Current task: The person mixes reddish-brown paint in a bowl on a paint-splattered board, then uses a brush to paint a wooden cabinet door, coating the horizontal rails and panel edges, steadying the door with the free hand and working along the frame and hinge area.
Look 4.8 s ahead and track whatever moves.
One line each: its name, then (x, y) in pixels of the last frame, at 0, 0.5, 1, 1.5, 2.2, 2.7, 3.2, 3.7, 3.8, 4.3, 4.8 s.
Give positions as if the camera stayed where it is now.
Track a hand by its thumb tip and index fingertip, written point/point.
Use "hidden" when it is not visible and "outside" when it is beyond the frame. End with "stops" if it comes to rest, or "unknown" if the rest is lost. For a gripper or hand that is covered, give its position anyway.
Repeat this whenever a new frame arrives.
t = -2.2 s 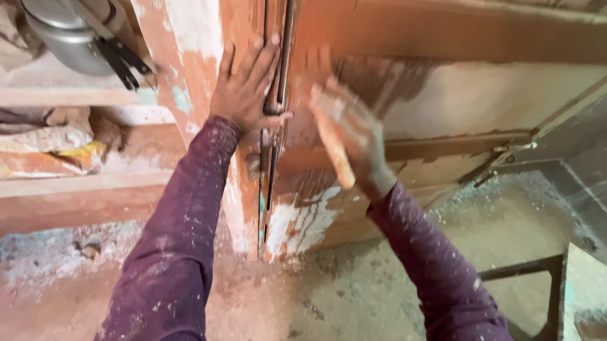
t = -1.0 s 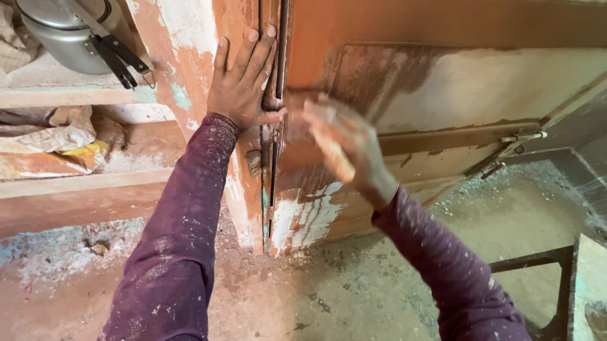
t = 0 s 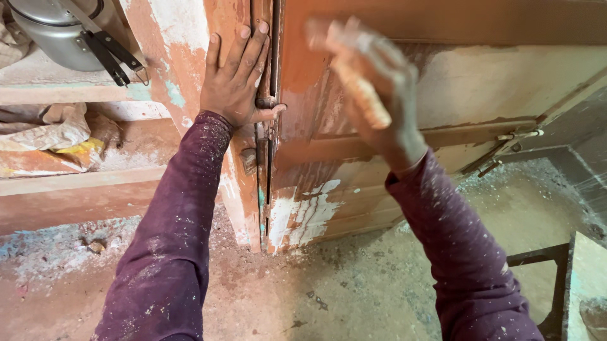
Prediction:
wooden-handled paintbrush: (347, 71) (330, 131) (350, 72) (327, 135) (312, 132) (334, 72) (304, 143) (320, 83) (309, 109) (332, 80) (304, 129)
left hand: (291, 106)/(263, 33) (287, 106)/(264, 37) (286, 106)/(262, 37) (288, 107)/(262, 36) (283, 113)/(264, 37) (289, 108)/(264, 34) (283, 102)/(262, 36) (286, 111)/(263, 37) (285, 112)/(262, 37) (287, 118)/(263, 36) (285, 112)/(264, 36)
right hand: (344, 60)/(325, 52) (325, 129)/(319, 119) (349, 59)/(340, 49) (320, 126)/(309, 119) (308, 135)/(302, 121) (331, 58)/(326, 45) (303, 149)/(295, 135) (316, 76)/(303, 66) (304, 100)/(292, 92) (328, 66)/(315, 75) (303, 132)/(293, 120)

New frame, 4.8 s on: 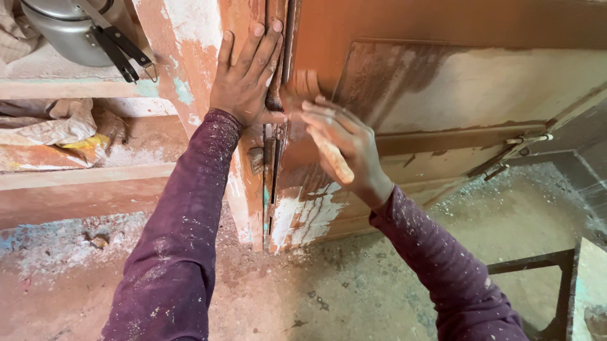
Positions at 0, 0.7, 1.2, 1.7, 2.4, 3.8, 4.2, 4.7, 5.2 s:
wooden-handled paintbrush: (318, 130) (341, 126) (354, 111) (353, 116) (314, 144) (317, 145) (304, 171) (316, 154) (309, 164)
left hand: (296, 112)/(278, 34) (293, 116)/(274, 38) (294, 114)/(273, 38) (295, 114)/(274, 37) (286, 123)/(273, 43) (278, 132)/(279, 55) (281, 122)/(278, 57) (275, 111)/(278, 57) (270, 119)/(279, 61)
right hand: (316, 133)/(307, 121) (337, 119)/(331, 114) (351, 106)/(347, 97) (351, 115)/(349, 105) (310, 146)/(306, 133) (312, 141)/(309, 132) (303, 180)/(299, 168) (310, 166)/(312, 154) (306, 163)/(302, 158)

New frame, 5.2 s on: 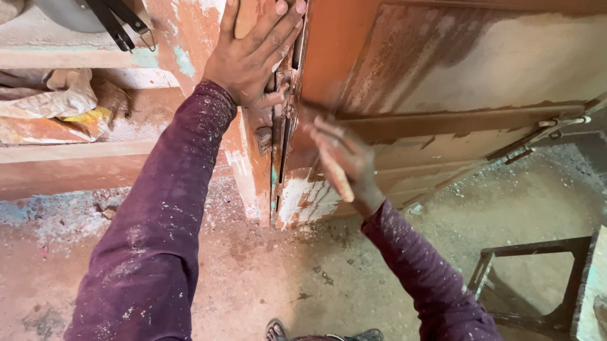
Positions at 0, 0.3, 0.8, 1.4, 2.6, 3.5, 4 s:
wooden-handled paintbrush: (322, 149) (321, 152) (339, 124) (333, 132) (338, 153) (315, 184) (337, 156)
right hand: (319, 148)/(315, 143) (313, 156)/(310, 143) (328, 143)/(329, 127) (326, 139)/(327, 133) (332, 152)/(334, 147) (304, 182)/(302, 179) (351, 191)/(325, 156)

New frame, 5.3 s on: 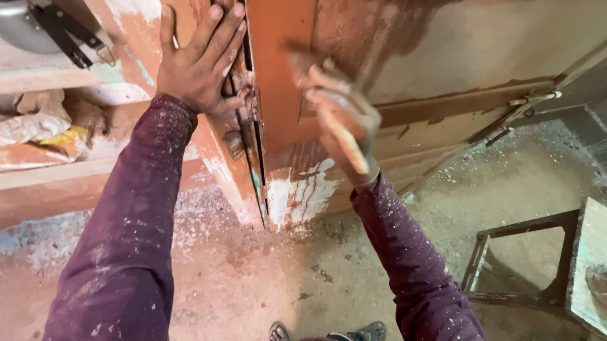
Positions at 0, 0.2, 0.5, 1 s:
wooden-handled paintbrush: (325, 108) (338, 86) (308, 164) (377, 77)
right hand: (318, 95)/(312, 95) (327, 87)/(322, 89) (308, 159)/(300, 161) (362, 85)/(370, 76)

